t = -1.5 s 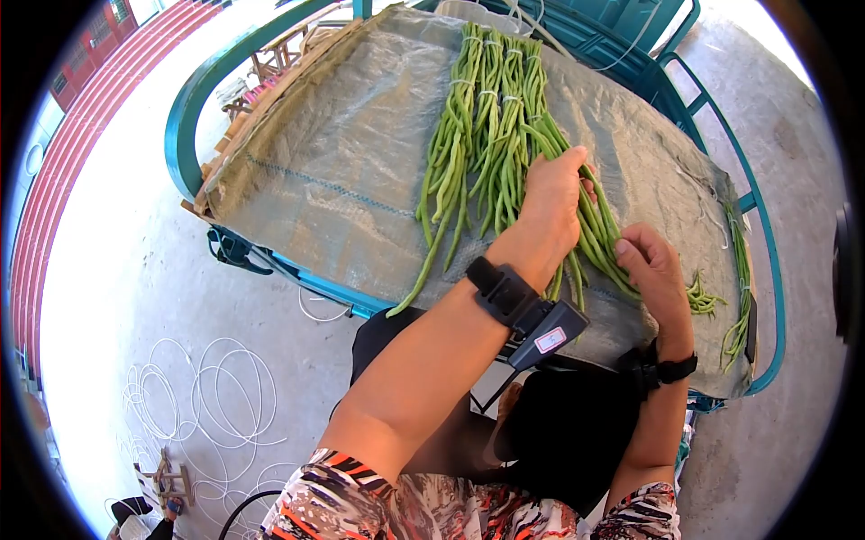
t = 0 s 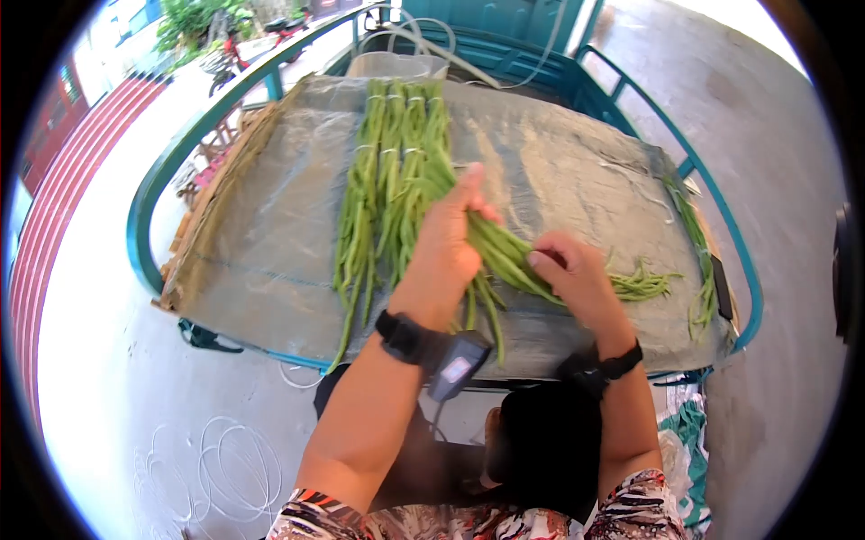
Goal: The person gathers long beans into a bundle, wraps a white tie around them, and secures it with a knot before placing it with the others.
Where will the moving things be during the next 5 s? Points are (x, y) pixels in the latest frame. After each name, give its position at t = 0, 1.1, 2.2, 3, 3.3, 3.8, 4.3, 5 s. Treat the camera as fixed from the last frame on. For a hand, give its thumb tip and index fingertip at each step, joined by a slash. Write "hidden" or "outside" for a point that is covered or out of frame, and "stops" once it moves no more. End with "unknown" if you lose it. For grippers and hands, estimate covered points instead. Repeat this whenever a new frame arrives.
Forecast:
bundle of long green beans: (507, 256) (515, 268) (518, 264) (514, 266) (504, 265) (497, 263) (487, 261) (509, 262)
white tie strip: (646, 196) (648, 196) (660, 166) (543, 173) (520, 190) (500, 207) (467, 202) (476, 199)
left hand: (472, 168)/(471, 183) (450, 169)/(450, 190) (463, 163)/(472, 179) (496, 163)/(493, 178) (478, 175)/(447, 181) (466, 201)/(430, 200) (446, 204)/(419, 199) (463, 192)/(455, 187)
right hand: (535, 256)/(538, 255) (652, 218)/(651, 207) (661, 179)/(667, 183) (542, 162)/(534, 161) (518, 174)/(512, 171) (498, 192)/(490, 185) (483, 209)/(471, 195) (502, 200)/(494, 193)

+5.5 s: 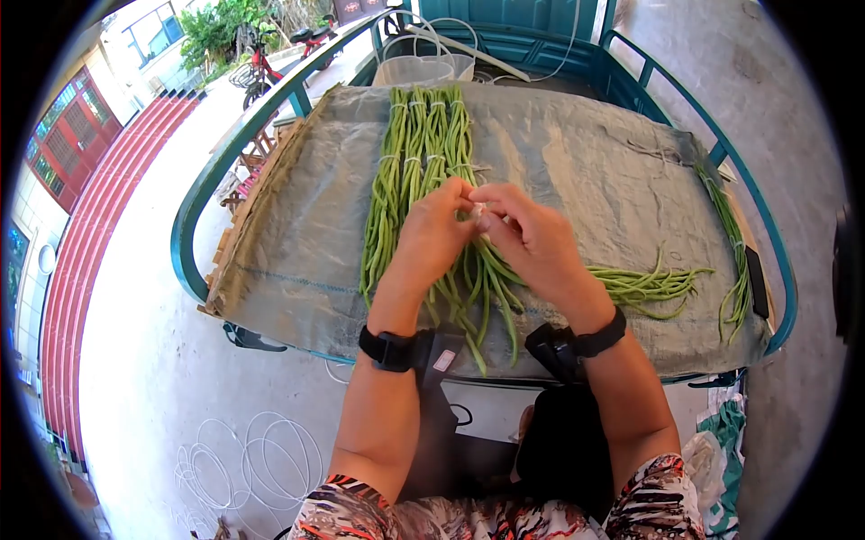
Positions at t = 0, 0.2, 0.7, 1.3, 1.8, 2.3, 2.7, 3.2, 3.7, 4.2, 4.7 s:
white tie strip: (477, 212) (467, 231) (482, 230) (485, 229) (489, 228) (504, 229) (493, 217) (490, 204) (488, 208) (470, 190) (473, 181)
left hand: (478, 217)/(469, 199) (478, 216)/(468, 203) (483, 223)/(469, 191) (477, 217)/(465, 197) (485, 226)/(473, 203) (498, 228)/(484, 211) (493, 218)/(486, 217) (472, 179)/(483, 192) (473, 182)/(479, 196) (470, 178)/(466, 186) (479, 189)/(467, 173)
right hand: (493, 216)/(485, 194) (511, 194)/(504, 177) (479, 206)/(483, 190) (486, 204)/(488, 202) (487, 201)/(489, 195) (500, 198)/(498, 192) (505, 186)/(508, 193) (508, 185)/(506, 187) (488, 212)/(492, 192) (483, 211)/(485, 206) (484, 207)/(488, 196)

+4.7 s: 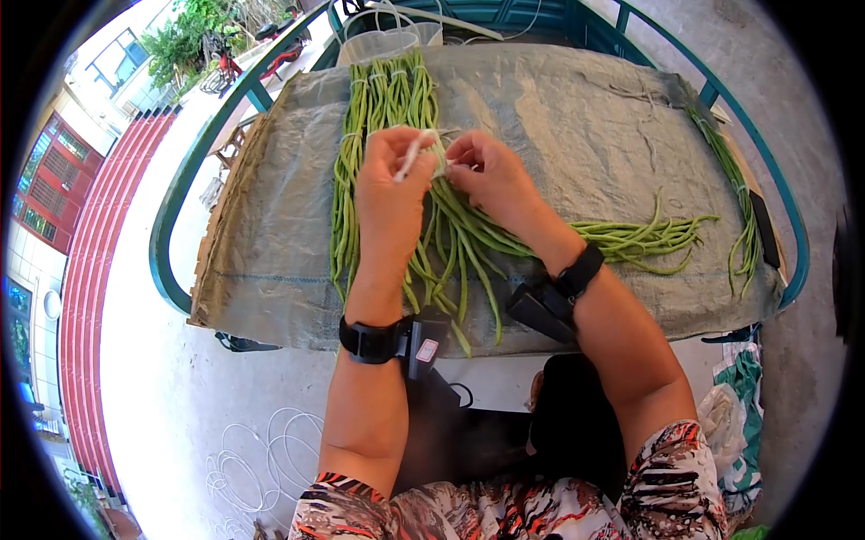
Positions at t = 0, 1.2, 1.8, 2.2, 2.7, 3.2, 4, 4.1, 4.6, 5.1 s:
bundle of long green beans: (500, 238) (494, 241) (543, 240) (496, 238) (505, 237) (501, 242) (529, 236) (526, 230) (532, 197) (533, 210)
white tie strip: (430, 146) (433, 181) (438, 184) (440, 174) (444, 169) (454, 179) (477, 127) (486, 118) (518, 59) (470, 126)
left hand: (433, 153)/(419, 137) (431, 173)/(411, 162) (429, 171)/(406, 164) (439, 183)/(428, 171) (436, 180)/(425, 182) (454, 211)/(443, 216) (456, 175)/(453, 175) (459, 170)/(459, 166) (493, 166)/(526, 167) (493, 186)/(521, 180)
right hand: (448, 172)/(452, 160) (444, 175)/(449, 166) (443, 188)/(453, 183) (448, 172)/(457, 184) (456, 161)/(455, 172) (468, 154)/(471, 151) (492, 210)/(496, 180) (488, 208)/(483, 180) (501, 129)/(495, 119) (517, 170)/(527, 175)

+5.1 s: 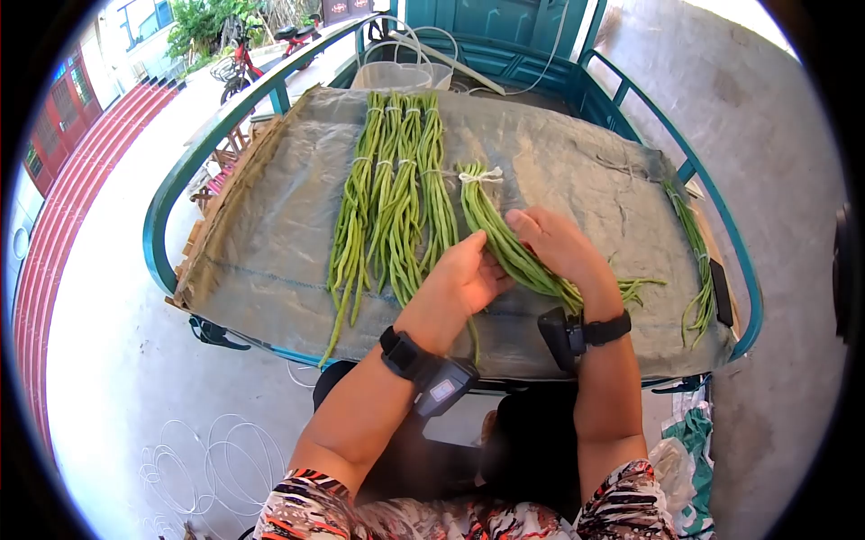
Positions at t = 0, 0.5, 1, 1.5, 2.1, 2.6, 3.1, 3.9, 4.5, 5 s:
bundle of long green beans: (516, 256) (507, 261) (526, 273) (519, 272) (525, 259) (521, 263) (527, 284) (518, 300) stops
thin grayish-white tie strip: (622, 211) (620, 212) (619, 214) (618, 216) (544, 247) (537, 258) (547, 274) (537, 247) (542, 255) (528, 267)
left hand: (487, 230)/(511, 229) (495, 227)/(517, 234) (499, 235)/(515, 240) (509, 261)/(524, 244) (525, 261)/(522, 228) (530, 261)/(527, 250) (508, 274)/(503, 261) (528, 238)/(523, 219) (529, 264)/(525, 263) (510, 246)/(511, 258)
right hand: (512, 220)/(517, 226) (514, 277)/(511, 234) (625, 335)/(615, 297) (635, 231)/(626, 228) (548, 256)/(543, 258) (535, 270)/(527, 261) (561, 279)/(556, 272) (535, 268)/(531, 273) (551, 234)/(547, 240) (555, 262)/(545, 263)

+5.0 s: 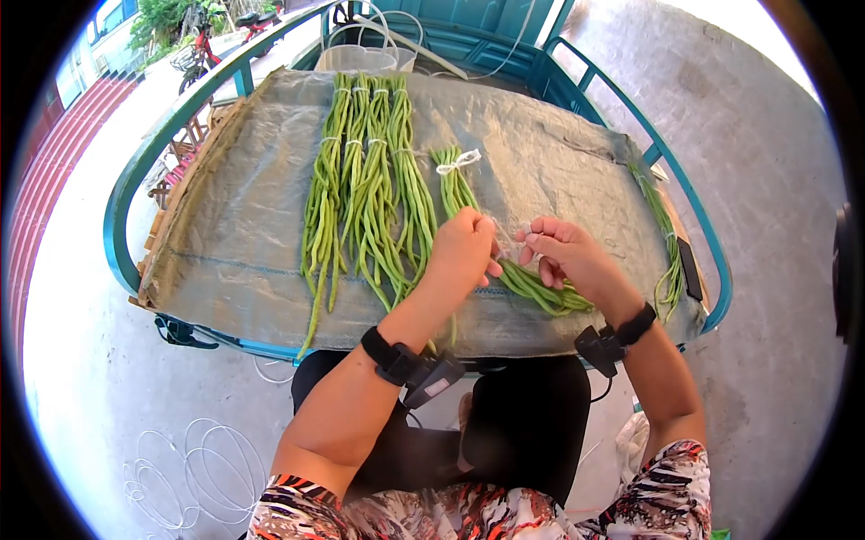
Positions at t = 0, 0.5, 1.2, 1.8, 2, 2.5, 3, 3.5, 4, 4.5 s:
left hand: (490, 223)/(490, 235) (462, 189)/(465, 186) (502, 255)/(497, 240) (506, 260)/(492, 261) (505, 258)/(489, 261) (500, 243)/(488, 254) (492, 247)/(488, 258) (511, 264)/(494, 253) (505, 259)/(493, 256) (519, 283)/(506, 281)
right hand: (534, 238)/(524, 239) (521, 252)/(514, 250) (514, 251)/(514, 257) (513, 250)/(513, 250) (520, 250)/(520, 250) (509, 261)/(514, 256) (502, 266)/(512, 261) (520, 251)/(521, 257) (526, 254)/(521, 250) (525, 222)/(526, 222)

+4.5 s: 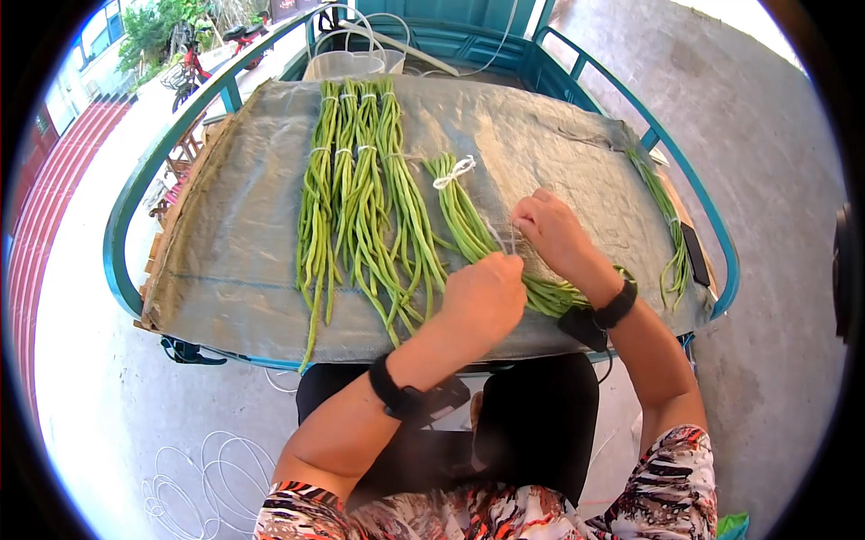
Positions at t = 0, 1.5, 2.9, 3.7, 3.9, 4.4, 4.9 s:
bundle of long green beans: (497, 262) (499, 209) (456, 176) (421, 178) (420, 179) stops
white tie strip: (453, 173) (440, 142) (400, 76) (382, 86) (384, 94) (405, 91) (392, 93)
thin grayish-white tie strip: (511, 243) (507, 235) (451, 149) (410, 146) stops
left hand: (517, 284)/(503, 282) (515, 229)/(492, 217) (474, 205)/(484, 212) (469, 229)/(425, 214) (468, 228)/(431, 213) (462, 229)/(457, 210) (466, 226)/(435, 213)
right hand: (520, 220)/(521, 220) (498, 167)/(484, 182) (433, 97)/(439, 107) (404, 107)/(416, 117) (406, 111)/(419, 124) (401, 139)/(427, 124) (401, 134)/(428, 122)

